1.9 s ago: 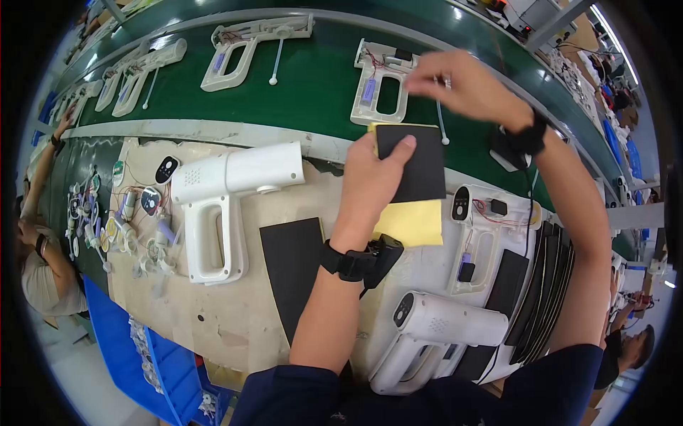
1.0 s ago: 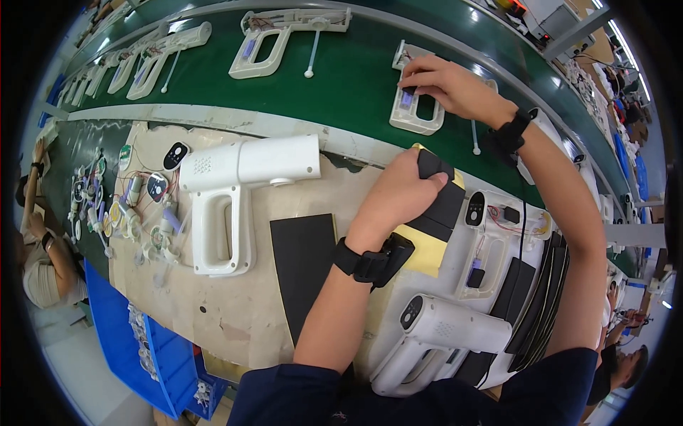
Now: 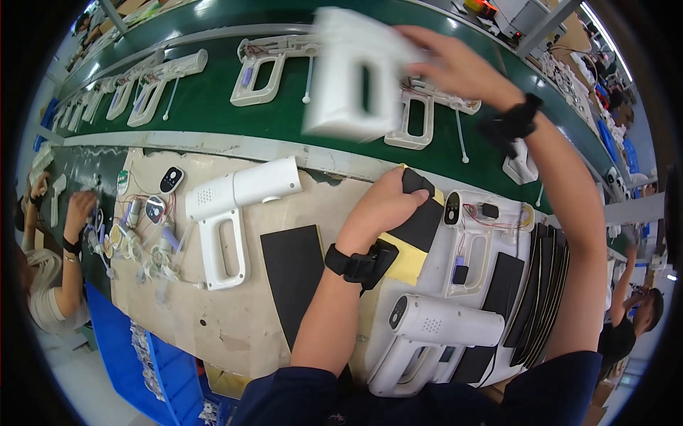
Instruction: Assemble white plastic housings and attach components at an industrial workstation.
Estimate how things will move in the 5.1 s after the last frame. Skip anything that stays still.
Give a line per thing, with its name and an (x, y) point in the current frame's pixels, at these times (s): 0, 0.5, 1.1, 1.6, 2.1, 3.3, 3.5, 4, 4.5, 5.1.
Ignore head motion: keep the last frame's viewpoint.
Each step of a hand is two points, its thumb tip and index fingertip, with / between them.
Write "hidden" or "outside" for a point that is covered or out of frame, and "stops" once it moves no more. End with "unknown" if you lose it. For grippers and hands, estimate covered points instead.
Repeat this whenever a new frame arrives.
black foam pad sheet on yellow backing: (414, 224) (415, 226) (413, 227) (417, 227) (412, 228) (441, 224) (442, 222) (419, 207) (409, 203) (404, 204)
white plastic housing cover: (357, 53) (427, 86) (433, 90) (438, 97) (449, 97) (527, 152) stops
small black foam pad: hidden hidden hidden hidden hidden (468, 179) (474, 189) (482, 205) stops
left hand: (426, 193)/(411, 180) (428, 194)/(414, 180) (421, 195)/(406, 184) (424, 196)/(407, 187) (421, 194)/(407, 181) (469, 191)/(459, 170) (470, 186)/(458, 160) (440, 163)/(429, 146) (424, 158)/(415, 147) (420, 161)/(412, 150)
right hand: (413, 66)/(399, 31) (466, 97)/(451, 71) (426, 61)/(434, 73) (421, 65)/(432, 71) (461, 74)/(464, 85) (484, 197)/(476, 171) (515, 187)/(510, 168) (486, 215)/(484, 196) (513, 243)/(512, 231) (519, 234)/(519, 224)

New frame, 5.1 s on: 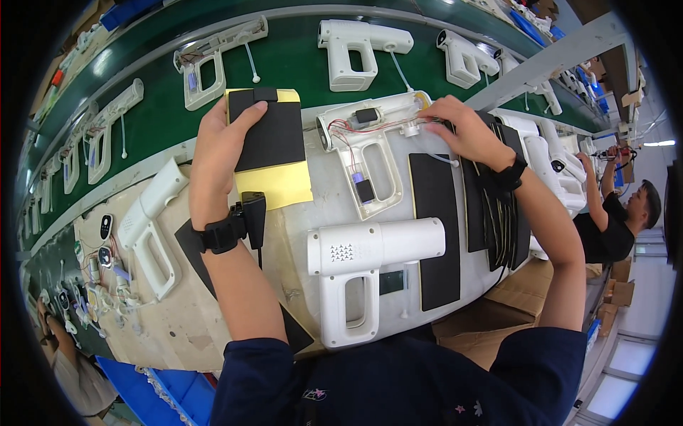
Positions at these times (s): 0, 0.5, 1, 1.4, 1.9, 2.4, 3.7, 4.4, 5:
black foam pad sheet on yellow backing: (271, 147) (273, 148) (274, 149) (276, 149) (278, 150) (277, 149) (267, 141) (287, 116) (272, 145)
white plastic housing cover: (146, 213) (146, 213) (146, 213) (146, 213) (146, 213) (146, 213) (146, 213) (144, 215) (379, 118)
open white housing with wiring: (366, 130) (366, 130) (364, 128) (365, 128) (366, 128) (367, 128) (370, 131) (341, 155) (341, 155)
left hand: (263, 102)/(260, 97) (266, 105)/(263, 99) (268, 107)/(265, 102) (269, 106)/(267, 103) (272, 106)/(268, 104) (272, 105)/(269, 102) (257, 101)/(254, 100) (285, 113)/(274, 98) (257, 111)/(252, 109)
right hand: (431, 130)/(426, 119) (426, 120)/(426, 116) (420, 112)/(426, 109) (419, 111)/(424, 107) (427, 119)/(423, 116) (422, 141)/(414, 128) (421, 122)/(406, 113) (154, 192)/(152, 190) (416, 112)/(374, 84)

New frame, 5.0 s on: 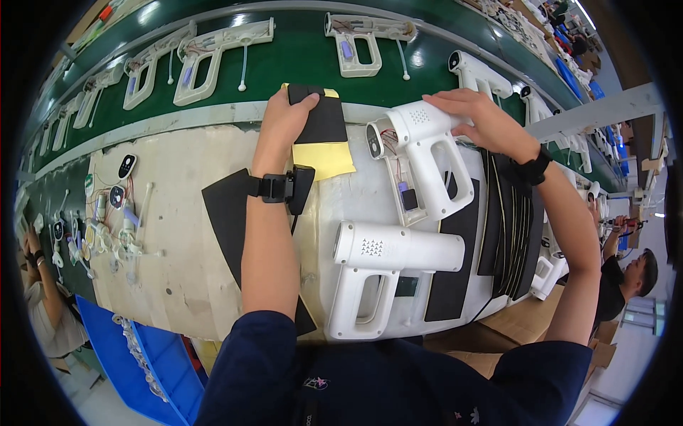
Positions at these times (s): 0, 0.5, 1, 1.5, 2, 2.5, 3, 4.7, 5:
black foam pad sheet on yellow backing: (320, 130) (325, 132) (323, 132) (322, 131) (319, 132) (319, 132) (318, 132) (270, 97) (284, 65)
white plastic housing cover: (427, 130) (413, 135) (416, 134) (415, 135) (405, 142) (430, 126) (445, 120) (505, 81) (505, 81)
open white housing with wiring: (393, 151) (393, 151) (393, 151) (393, 151) (402, 148) (430, 132) (445, 125) (506, 85) (506, 85)
left hand: (315, 94)/(308, 91) (319, 94)/(311, 91) (317, 96)/(311, 94) (320, 94)/(313, 92) (313, 94)/(308, 92) (314, 92)/(309, 89) (312, 92)/(308, 89) (271, 64)/(266, 68) (295, 19)/(290, 16)
right hand: (458, 134)/(428, 99) (448, 143)/(417, 109) (453, 141)/(419, 107) (446, 125)/(423, 104) (413, 104)/(426, 121) (453, 104)/(456, 123) (469, 151)/(465, 137) (623, 272)/(632, 220) outside

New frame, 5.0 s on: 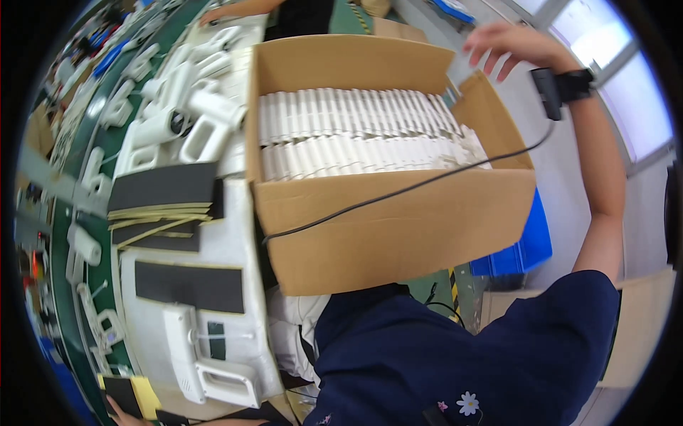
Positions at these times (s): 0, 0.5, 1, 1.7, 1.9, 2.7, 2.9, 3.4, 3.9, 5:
black foam pad sheet on yellow backing: (130, 396) (154, 408) (167, 412) (173, 387) (172, 374) (144, 367) (149, 370) (151, 382) (147, 383) (152, 374)
white plastic housing cover: hidden (460, 172) (485, 151) (205, 415) outside outside stops
white plastic housing cover: hidden hidden (483, 161) (257, 413) outside outside stops
open white housing with wiring: (96, 319) (96, 319) (96, 319) (96, 319) (96, 319) (96, 319) (96, 319) (90, 276) (126, 302) (140, 313)
left hand: (107, 399)/(106, 395) (114, 402)/(116, 395) (143, 405)/(146, 401) (144, 385)/(143, 378) (156, 390)/(148, 385) (122, 364)/(125, 361) (130, 375)/(130, 369) (134, 389)/(132, 380) (131, 390)/(128, 382) (138, 371)/(138, 368)
right hand: (474, 43)/(471, 51) (434, 163)/(449, 153) (510, 154)/(506, 136) (299, 76)/(236, 52) outside (111, 349)/(107, 355) (97, 265)/(92, 249) (105, 287)/(85, 257) (153, 310)/(127, 282) (132, 370)/(132, 371)

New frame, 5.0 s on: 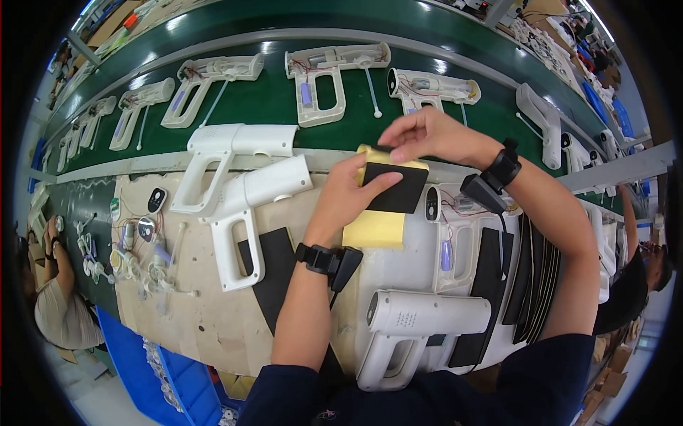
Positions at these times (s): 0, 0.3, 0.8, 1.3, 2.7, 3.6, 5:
white plastic housing cover: (226, 144) (226, 144) (226, 144) (226, 144) (476, 103) (518, 118) (518, 118)
small black foam pad: (391, 144) (448, 74) (444, 83) hidden hidden hidden hidden
left hand: (397, 177)/(390, 167) (391, 164)/(387, 157) (385, 161)/(382, 154) (392, 162)/(390, 161) (386, 160)/(384, 157) (394, 180)/(382, 162) (395, 171)/(388, 165)
right hand: (396, 160)/(384, 146) (449, 87)/(448, 71) (431, 113)/(444, 107) (341, 83)/(356, 82) (488, 92)/(478, 87) (452, 87)/(444, 78) (400, 95)/(416, 98)

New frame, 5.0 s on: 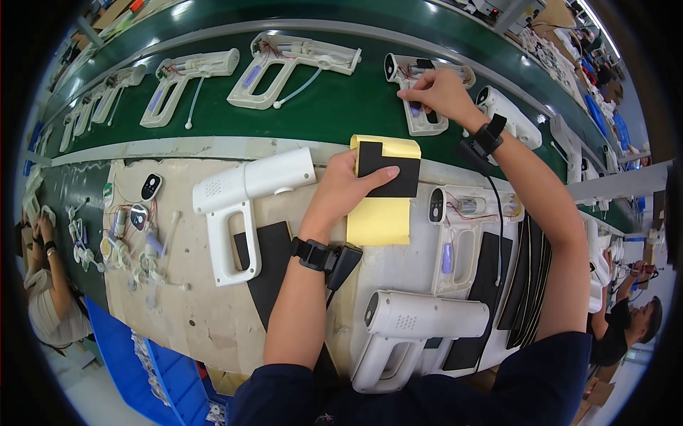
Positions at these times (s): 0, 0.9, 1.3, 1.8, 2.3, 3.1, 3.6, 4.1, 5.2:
black foam pad sheet on yellow backing: (384, 190) (373, 207) (381, 190) stops
white plastic housing cover: (238, 189) (238, 189) (238, 189) (238, 189) (238, 189) (486, 83) (472, 95) (476, 93) (469, 104)
small black foam pad: (415, 104) (429, 108) (436, 110) (447, 113) (453, 114) (467, 119) hidden hidden hidden
left hand: (395, 171)/(387, 164) (378, 175)/(367, 151) (393, 174)/(386, 165) unknown
right hand: (402, 94)/(417, 99) (281, 187)/(256, 155) (444, 120)/(437, 101) (449, 122)/(443, 106) (457, 126)/(447, 106) (497, 82)/(480, 50) (494, 101)/(475, 73) (499, 100)/(480, 74) (465, 74)/(468, 78)

